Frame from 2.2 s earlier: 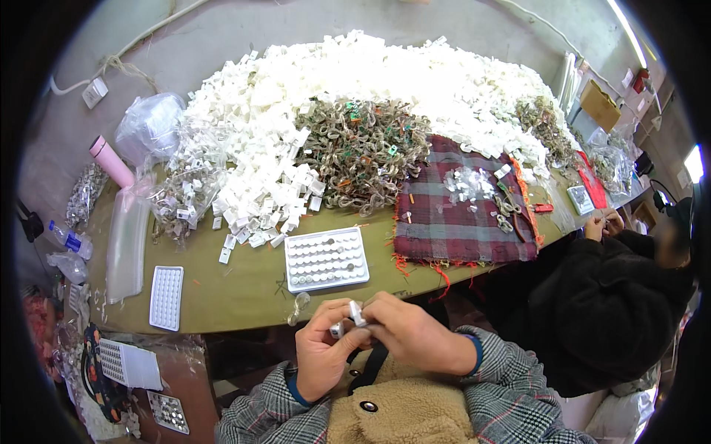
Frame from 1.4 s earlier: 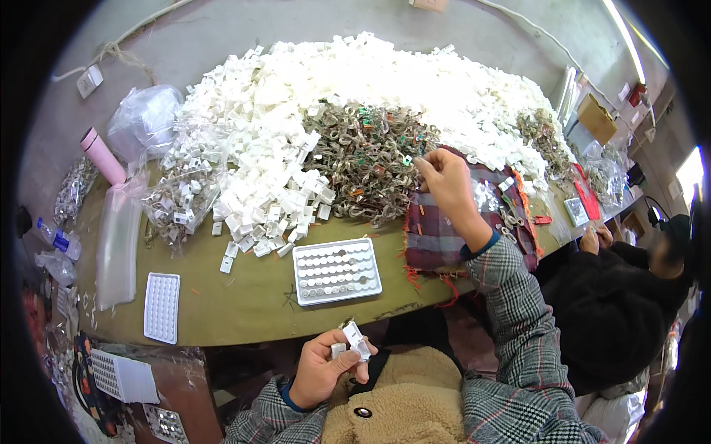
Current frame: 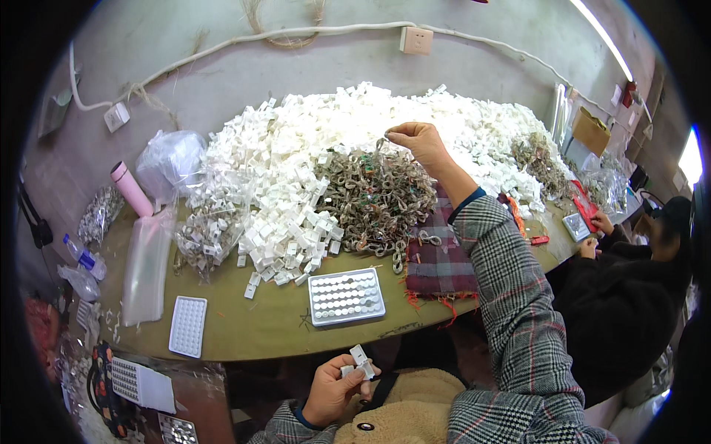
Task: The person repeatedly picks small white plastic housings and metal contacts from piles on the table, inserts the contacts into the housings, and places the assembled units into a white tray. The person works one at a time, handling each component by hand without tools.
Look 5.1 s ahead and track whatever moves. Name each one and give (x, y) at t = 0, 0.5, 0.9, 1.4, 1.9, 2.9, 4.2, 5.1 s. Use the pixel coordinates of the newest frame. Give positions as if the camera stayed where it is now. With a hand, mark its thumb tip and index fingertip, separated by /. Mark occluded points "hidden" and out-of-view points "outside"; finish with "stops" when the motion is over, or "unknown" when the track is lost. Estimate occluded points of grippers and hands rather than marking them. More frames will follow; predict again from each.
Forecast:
white plastic housing with hinged lid: (362, 360) (369, 359) (368, 356) (366, 357) (360, 351) (360, 364) (351, 340) (360, 345)
coiled wire bundle with green circuit board: (381, 144) (412, 155) (381, 363) (378, 366) (370, 359) (373, 375) (372, 356) (374, 364)
left hand: (360, 365)/(370, 365) (368, 370)/(376, 364) (369, 367)/(374, 356) (368, 368)/(370, 357) (360, 361)/(364, 350) (368, 371)/(368, 359) (344, 349)/(355, 340) (352, 358)/(362, 351)
right hand: (386, 143)/(386, 141) (424, 143)/(417, 144) (384, 364)/(387, 361) (384, 363)/(381, 365) (380, 369)/(369, 356) (381, 369)/(383, 371) (374, 296)/(364, 288) (372, 355)/(362, 336)

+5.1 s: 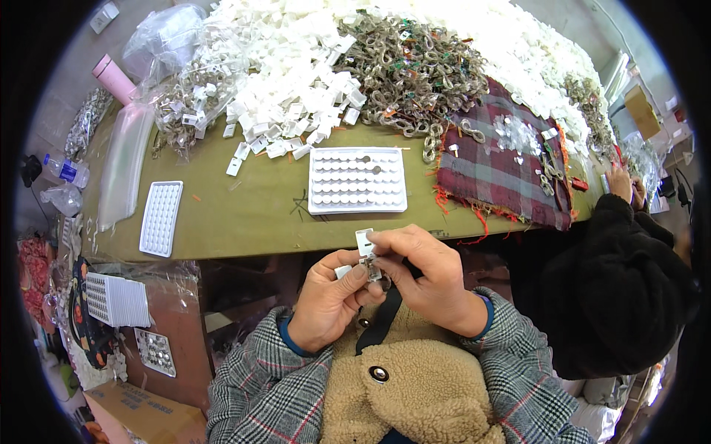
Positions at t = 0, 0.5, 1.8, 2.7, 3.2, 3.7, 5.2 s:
white plastic housing with hinged lid: (367, 249) (345, 250) (369, 253) (374, 269) (407, 276) (403, 274) (397, 285)
coiled wire bundle with green circuit board: (380, 277) (361, 259) hidden hidden hidden hidden hidden
left hand: (354, 264)/(368, 257) (345, 253)/(351, 248) (359, 271)/(370, 261) (355, 260)/(375, 263) (398, 268)/(407, 265) (395, 265)/(404, 267) (381, 278)/(397, 271)
right hand: (381, 265)/(374, 238) (397, 181)/(394, 153) (382, 285)/(376, 270) (377, 287)/(379, 266) (427, 280)/(434, 268) (484, 154)/(484, 150) (412, 298)/(397, 272)

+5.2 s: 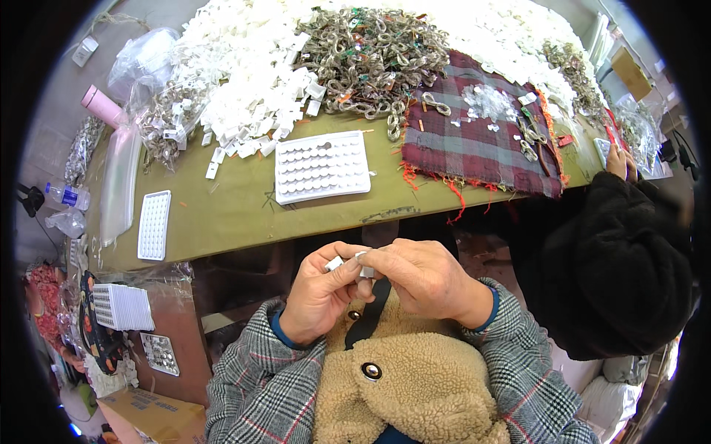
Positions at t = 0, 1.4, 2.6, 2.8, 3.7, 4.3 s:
white plastic housing with hinged lid: (364, 265) (204, 183) hidden hidden hidden hidden
white plastic housing with hinged lid: (212, 171) (212, 171) (317, 250) (322, 248) (341, 237) (347, 226)
coiled wire bundle with green circuit board: (435, 104) (435, 104) (435, 104) (425, 102) (414, 89) (412, 93)
left hand: (350, 259)/(366, 252) (218, 178)/(206, 172) (333, 255)/(332, 245) (336, 254)/(338, 244) (348, 242)/(354, 232) (352, 231)/(362, 222)
right hand: (383, 277)/(357, 250) (401, 185)/(399, 179) (398, 148)/(397, 154) (420, 99)/(428, 111) (411, 79)/(422, 82) (412, 81)/(420, 85)

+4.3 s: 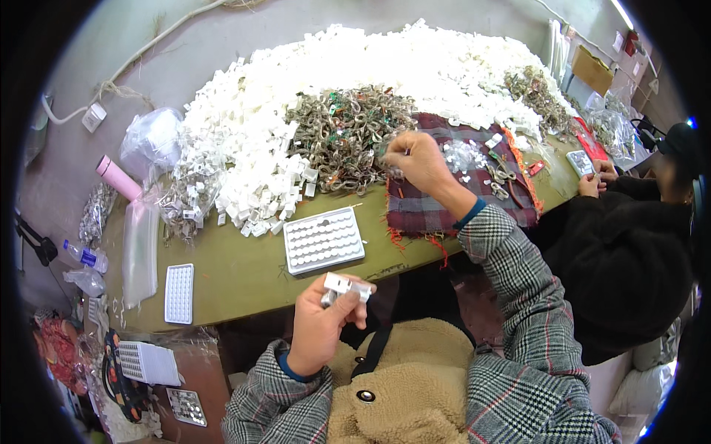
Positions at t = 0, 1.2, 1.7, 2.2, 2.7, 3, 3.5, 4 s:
white plastic housing with hinged lid: (348, 286) (360, 210) (364, 207) (353, 208) (344, 208) stops
coiled wire bundle with green circuit board: (389, 164) (398, 187) (387, 190) (366, 203) (358, 207) (395, 212) (391, 212) (387, 211)
left hand: (352, 290)/(360, 282) (364, 207)/(369, 207) (370, 207)/(370, 203) (360, 212)/(359, 206) (352, 217)/(353, 210) (354, 212)/(347, 207) (353, 210)/(345, 207) (356, 213)/(348, 212)
right hand: (387, 154)/(395, 155) (406, 187)/(401, 181) (390, 196)/(390, 194) (372, 212)/(370, 207) (374, 225)/(359, 205) (378, 224)/(374, 208) (378, 222)/(380, 211) (375, 217)/(377, 206)

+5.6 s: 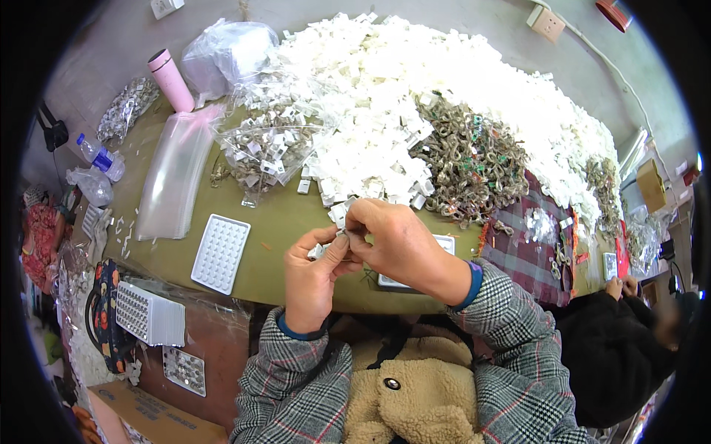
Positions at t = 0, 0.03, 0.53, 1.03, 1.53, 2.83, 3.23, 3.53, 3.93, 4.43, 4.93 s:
white plastic housing with hinged lid: (340, 218) (340, 219) (352, 241) (312, 228) (334, 234) (351, 253) (338, 254) (332, 250) (347, 243) (354, 249) (335, 240)
coiled wire bundle with green circuit board: hidden hidden (370, 271) (341, 245) (355, 247) (362, 275) (364, 263) (363, 260) (371, 254) (364, 273) (354, 277)
left hand: (337, 238)/(340, 229) (337, 238)/(341, 230) (342, 253)/(346, 246) (305, 239)/(312, 232) (327, 244)/(335, 238) (338, 268)/(348, 257) (333, 263)/(343, 258) (331, 256)/(338, 249) (339, 253)/(349, 244) (344, 263)/(354, 254) (334, 255)/(340, 249)
right hand: (353, 233)/(353, 224) (355, 233)/(354, 223) (388, 270)/(382, 256) (431, 251)/(434, 249) (436, 251)/(432, 241) (371, 260)/(362, 240) (389, 276)/(388, 248) (431, 241)/(432, 233) (414, 260)/(414, 254) (361, 266)/(360, 256) (341, 289)/(340, 253)

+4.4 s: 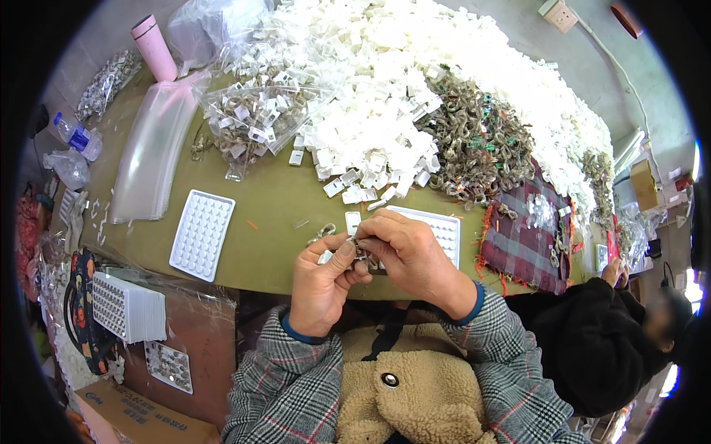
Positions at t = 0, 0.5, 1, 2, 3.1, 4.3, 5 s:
white plastic housing with hinged lid: (354, 229) (334, 219) (343, 219) (295, 223) (305, 214) (363, 252) (306, 244)
coiled wire bundle with green circuit board: (364, 255) (355, 260) (367, 253) (333, 239) (338, 241) hidden (349, 253)
left hand: (343, 244)/(353, 234) (333, 235)/(339, 229) (341, 234)/(349, 230) (278, 215)/(294, 208) (288, 205)/(313, 208) (351, 245)/(365, 238) (295, 233)/(316, 221)
right hand: (363, 249)/(362, 237) (342, 274)/(341, 234) (334, 216)/(343, 218) (454, 261)/(460, 245) (514, 239)/(516, 236) (380, 249)/(378, 246) (372, 255)/(364, 222)

